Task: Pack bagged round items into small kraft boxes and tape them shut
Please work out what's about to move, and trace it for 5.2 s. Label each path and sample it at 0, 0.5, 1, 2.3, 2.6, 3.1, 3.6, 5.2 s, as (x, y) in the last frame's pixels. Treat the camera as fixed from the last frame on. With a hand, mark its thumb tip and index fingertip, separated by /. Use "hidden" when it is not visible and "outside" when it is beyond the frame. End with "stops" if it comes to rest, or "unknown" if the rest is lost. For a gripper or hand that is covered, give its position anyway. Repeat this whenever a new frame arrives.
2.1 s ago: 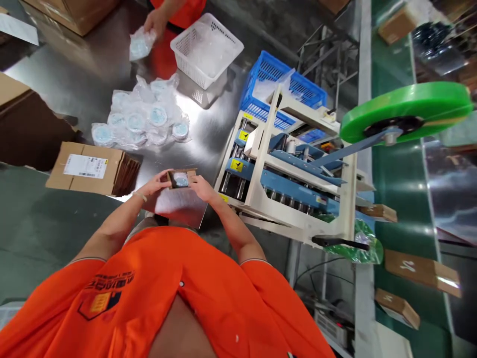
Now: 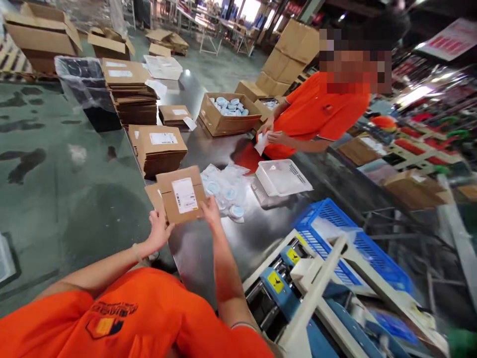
small kraft box: (183, 195) (223, 253) (212, 265) (209, 233) (216, 243) (221, 245) (222, 246) (241, 239)
bagged round blue-and-white item: (237, 212) (237, 212) (237, 212) (237, 212) (237, 209) (231, 244) hidden hidden
right hand: (201, 204)/(200, 202) (230, 261)/(225, 254) (210, 259)/(202, 258) (220, 233)/(219, 232) (233, 213)/(236, 205) (237, 256)/(231, 244) unknown

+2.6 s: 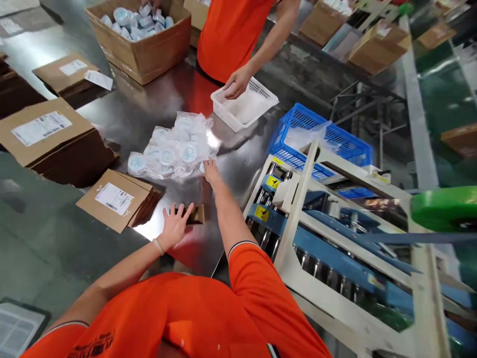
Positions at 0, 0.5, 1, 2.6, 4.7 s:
small kraft box: (193, 215) (198, 215) (199, 214) (218, 195) hidden
small kraft box: (114, 199) (114, 199) (114, 199) (114, 199) (207, 224)
bagged round blue-and-white item: (206, 166) (208, 208) hidden hidden hidden
left hand: (187, 225)/(193, 204) (201, 223)/(199, 202) (201, 223)/(198, 219) (216, 205)/(210, 184) unknown
right hand: (203, 172)/(203, 162) (216, 217)/(207, 209) unknown

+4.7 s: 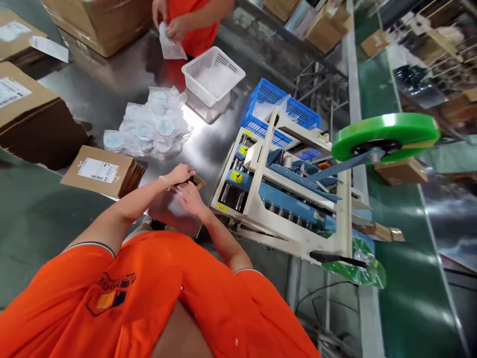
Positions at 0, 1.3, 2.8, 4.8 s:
small kraft box: (191, 185) (165, 175) (185, 183) (250, 154)
right hand: (178, 195)/(174, 189) (176, 171)/(175, 172) (180, 183)/(179, 184) (201, 191)/(201, 189)

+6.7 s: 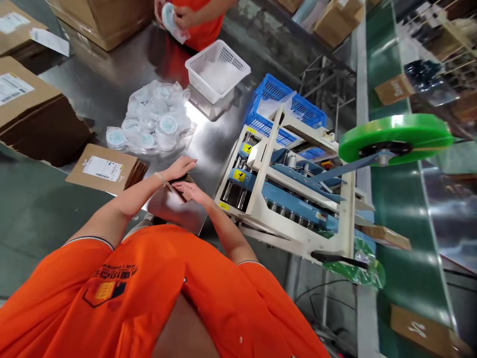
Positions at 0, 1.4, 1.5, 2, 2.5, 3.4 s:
small kraft box: (180, 187) (176, 181) (176, 181) (188, 182) stops
bagged round blue-and-white item: (168, 124) (168, 124) (165, 125) (194, 156) (192, 166) (188, 183)
left hand: (193, 162)/(195, 160) (171, 188)/(166, 169) (168, 189)/(171, 171) (185, 191)/(186, 171) (189, 189)/(186, 185) (180, 186)/(182, 176)

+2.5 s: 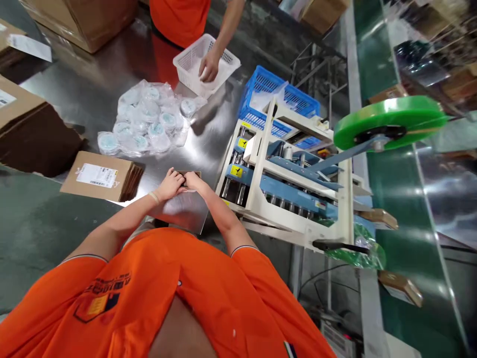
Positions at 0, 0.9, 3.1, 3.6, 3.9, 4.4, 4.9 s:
small kraft box: (96, 176) (96, 176) (98, 178) (105, 196) (115, 198) (171, 181) (179, 190)
bagged round blue-and-white item: (187, 166) (185, 182) hidden hidden hidden hidden hidden
left hand: (187, 189)/(184, 185) (177, 187)/(179, 176) (113, 200)/(104, 200) (132, 191)/(116, 179) (133, 186)/(125, 171) (162, 182)/(164, 169) (190, 176)/(185, 179)
right hand: (181, 182)/(181, 182) (189, 187)/(188, 188) (142, 155)/(137, 152) (145, 165)/(139, 159) (133, 196)/(136, 195) (185, 182)/(183, 184) (174, 201)/(175, 194)

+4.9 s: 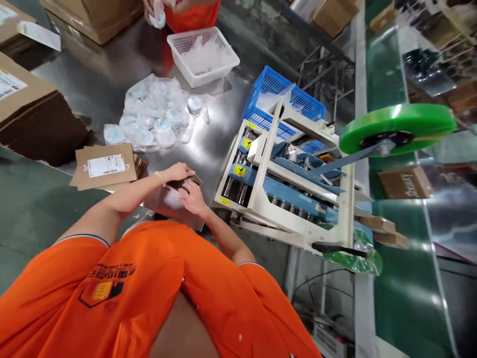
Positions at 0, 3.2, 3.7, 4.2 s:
small kraft box: (183, 185) (192, 181) (194, 179) (188, 180)
left hand: (195, 171)/(189, 175) (194, 188)/(189, 168) (192, 189)/(192, 182) (180, 183)/(180, 170)
right hand: (177, 196)/(178, 189) (186, 185)/(183, 183) (201, 177)/(199, 178) (196, 190)/(194, 192)

